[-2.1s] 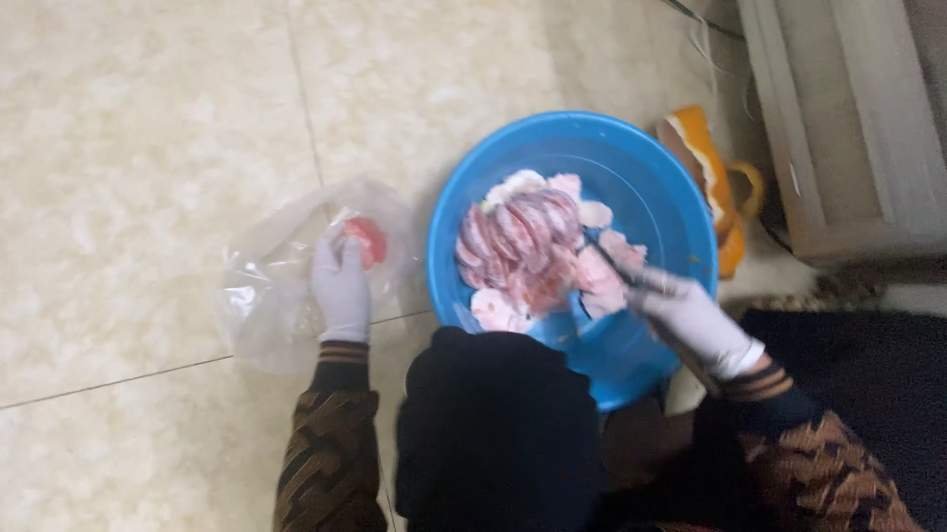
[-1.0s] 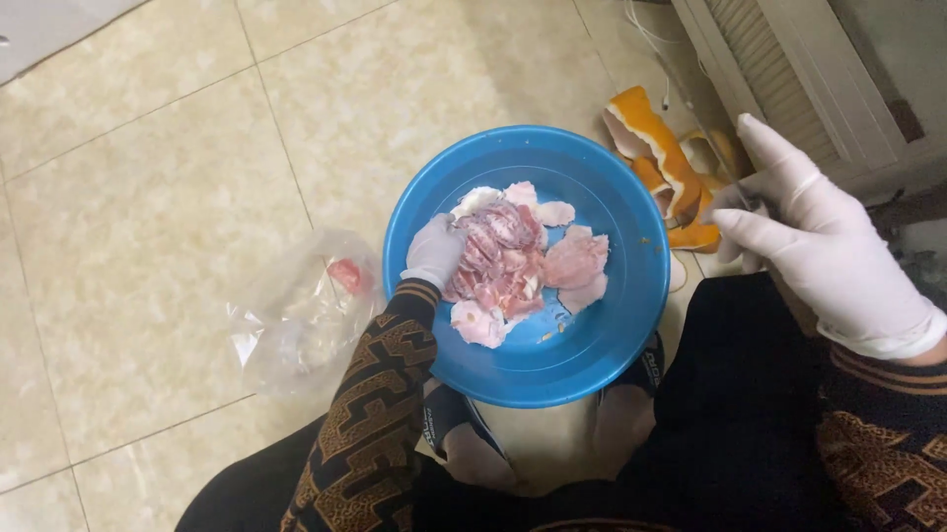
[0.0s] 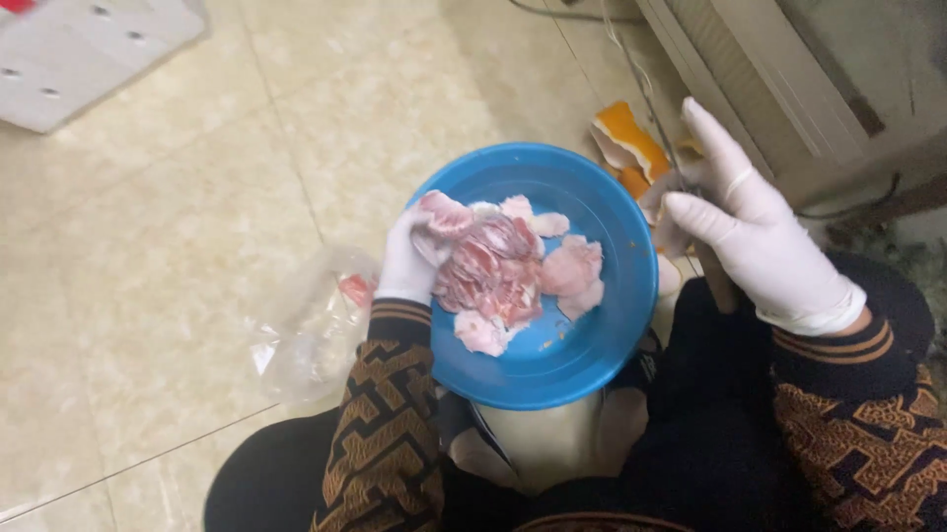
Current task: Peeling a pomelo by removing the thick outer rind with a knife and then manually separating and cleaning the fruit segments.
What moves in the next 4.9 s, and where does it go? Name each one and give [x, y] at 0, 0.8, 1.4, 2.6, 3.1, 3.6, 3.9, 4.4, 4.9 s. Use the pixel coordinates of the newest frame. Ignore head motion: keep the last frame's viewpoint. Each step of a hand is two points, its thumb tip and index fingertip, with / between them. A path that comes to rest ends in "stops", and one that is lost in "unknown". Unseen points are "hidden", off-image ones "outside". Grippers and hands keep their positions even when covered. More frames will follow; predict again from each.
dark-bladed knife: [681, 185] [475, 313] [475, 300] [481, 307] [467, 296] [471, 281] [493, 273] [508, 320] [499, 299]
large pink pomelo segment: [445, 214] [337, 238] [328, 249] [337, 254] [386, 252] [406, 279] [413, 285] [381, 270] [388, 260]
left hand: [424, 219]/[430, 205] [318, 177]/[338, 188] [323, 187]/[345, 198] [334, 192]/[362, 194] [380, 199]/[407, 198] [409, 208]/[435, 203] [416, 218]/[436, 214] [381, 218]/[415, 198] [375, 227]/[411, 200]
right hand: [676, 209]/[684, 110] [482, 344]/[468, 243] [484, 332]/[475, 243] [487, 334]/[469, 251] [476, 324]/[461, 233] [501, 308]/[459, 260] [531, 286]/[491, 236] [526, 359]/[517, 259] [510, 339]/[508, 232]

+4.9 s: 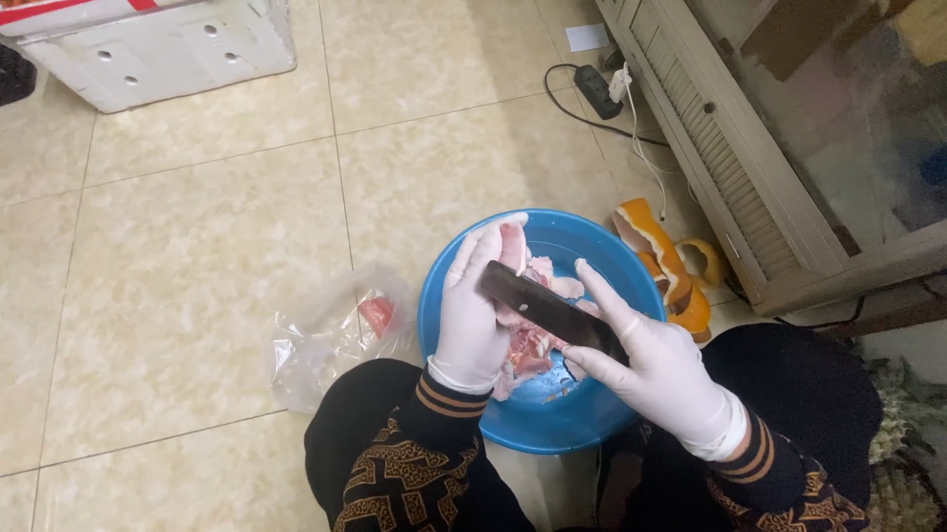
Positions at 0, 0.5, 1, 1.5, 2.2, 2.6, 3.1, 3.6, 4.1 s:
dark-bladed knife: [568, 321] [571, 302] [607, 288] [629, 265] [567, 343] [584, 378] stops
large pink pomelo segment: [511, 259] [539, 296] [556, 311] [561, 322] [533, 287] [520, 273] stops
left hand: [486, 236]/[517, 221] [525, 259]/[553, 242] [555, 261]/[566, 257] [581, 279]/[582, 291] [524, 244]/[551, 243] [506, 227]/[526, 221] [501, 229]/[519, 222] [502, 228]/[510, 221] [504, 231]/[509, 224]
right hand: [572, 358]/[585, 265] [572, 342]/[581, 258] [624, 310]/[594, 253] [644, 282]/[625, 232] [557, 350]/[576, 334] [561, 286]/[565, 271] [544, 287]/[534, 285] [544, 295]/[534, 293] [539, 297]/[532, 295]

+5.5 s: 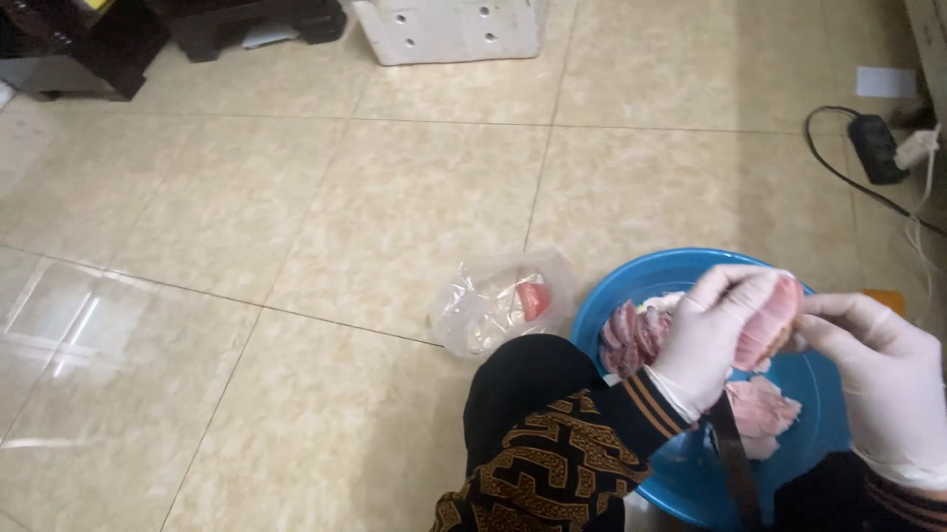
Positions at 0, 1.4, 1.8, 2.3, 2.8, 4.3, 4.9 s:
large pink pomelo segment: [768, 322] [786, 313] [785, 315] [784, 330] [727, 290] [705, 297] [725, 318]
left hand: [761, 280]/[772, 284] [800, 321]/[804, 279] [804, 320]/[812, 286] [783, 306]/[804, 297] [730, 255]/[761, 236] [715, 256]/[712, 230] [759, 274]/[766, 256]
right hand: [810, 328]/[795, 314] [815, 314]/[805, 317] [807, 319]/[809, 334] [817, 333]/[814, 337] [792, 316]/[771, 330] [729, 333]/[737, 339] [886, 329]/[879, 316]

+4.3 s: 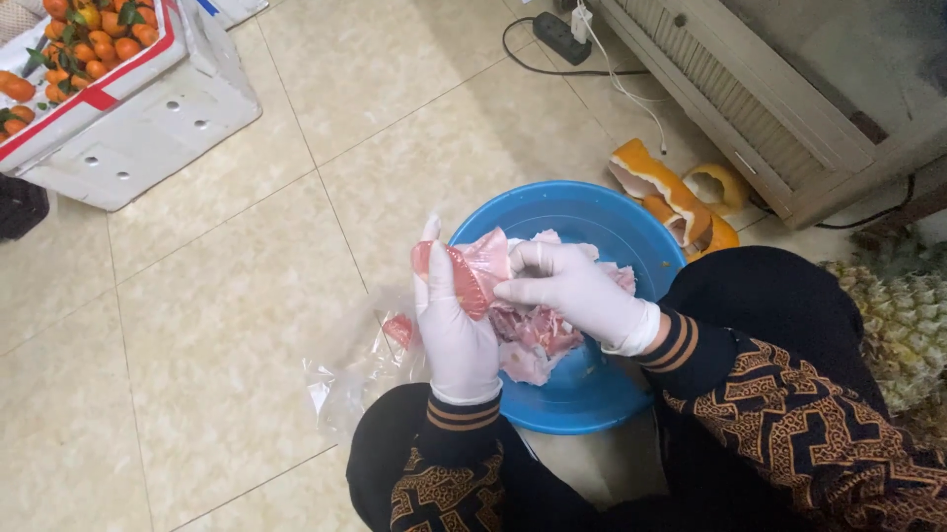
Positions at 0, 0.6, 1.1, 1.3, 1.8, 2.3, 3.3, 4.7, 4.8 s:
large pink pomelo segment: [460, 276] [470, 293] [501, 286] [519, 285] [502, 279] [526, 250] [529, 257] [552, 268] [552, 271]
left hand: [432, 246]/[430, 218] [462, 245]/[468, 220] [502, 250]/[512, 225] [520, 254]/[536, 233] [485, 246]/[500, 212] [481, 248]/[496, 218] [523, 254]/[517, 220] [545, 268]/[539, 236] [542, 267]/[541, 233]
right hand: [500, 290]/[508, 290] [576, 222]/[570, 212] [563, 232]/[564, 238] [581, 214]/[583, 224] [585, 248]/[591, 193] [552, 245]/[536, 223] [555, 254]/[543, 234] [578, 238]/[567, 227] [580, 237]/[570, 225]

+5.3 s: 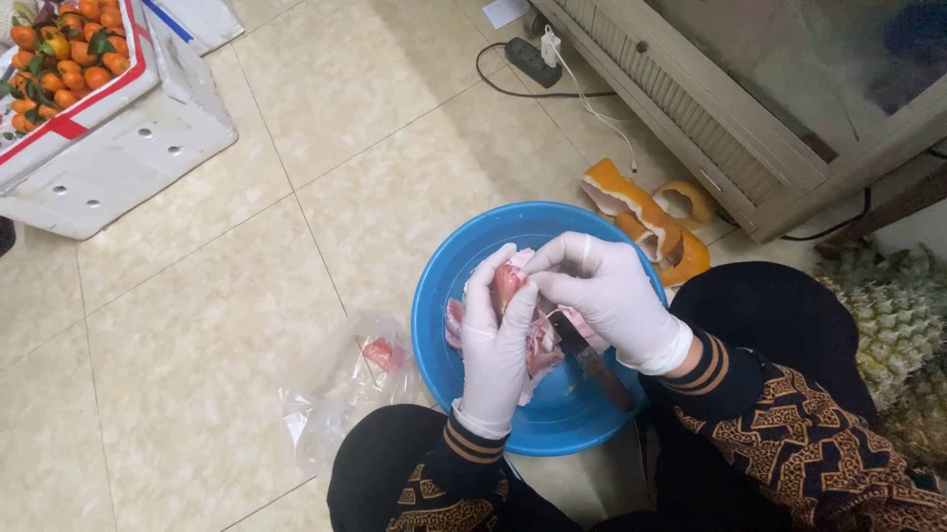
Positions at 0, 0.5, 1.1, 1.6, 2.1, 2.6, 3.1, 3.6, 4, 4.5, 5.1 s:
large pink pomelo segment: [507, 294] [510, 308] [466, 290] [473, 290] [491, 303] [472, 296] [509, 281] [520, 283] stops
left hand: [533, 284]/[512, 245] [502, 284]/[512, 260] [443, 268]/[441, 240] [444, 260]/[446, 235] [473, 269]/[491, 246] [436, 267]/[465, 229] [477, 271]/[486, 230] [505, 277]/[494, 238] [514, 280]/[501, 241] [517, 283]/[499, 243] [531, 286]/[498, 246]
right hand: [537, 281]/[527, 271] [534, 278]/[518, 267] [491, 317]/[490, 311] [522, 296]/[520, 297] [556, 235]/[554, 236] [579, 261]/[569, 235] [521, 285]/[523, 278] [540, 268]/[536, 265] [542, 264]/[535, 270] [551, 262]/[542, 261] [547, 283]/[545, 272]

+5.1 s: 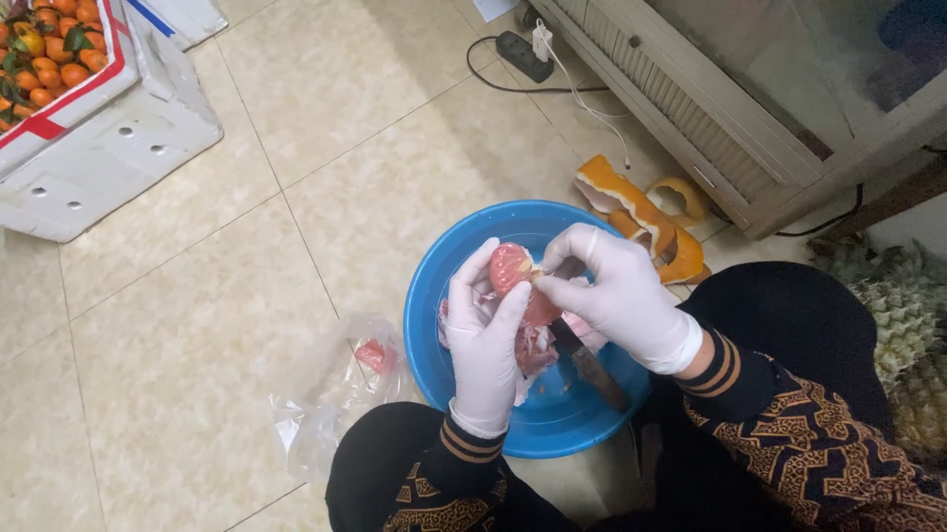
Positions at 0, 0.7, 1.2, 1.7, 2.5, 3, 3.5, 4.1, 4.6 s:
large pink pomelo segment: [522, 284] [525, 287] [520, 284] [521, 283] [527, 287] [535, 288] [526, 284] [541, 297] [546, 302]
left hand: [529, 284]/[495, 243] [523, 285]/[498, 243] [514, 284]/[490, 240] [519, 285]/[491, 242] [523, 285]/[496, 242] [529, 287]/[510, 248] [542, 291]/[516, 255] stops
right hand: [545, 281]/[543, 270] [547, 278]/[545, 292] [549, 287]/[545, 290] [550, 285]/[547, 290] [565, 268]/[560, 261] [547, 277]/[545, 273] [547, 284]/[543, 277] [553, 282]/[546, 278] [553, 275]/[548, 274]

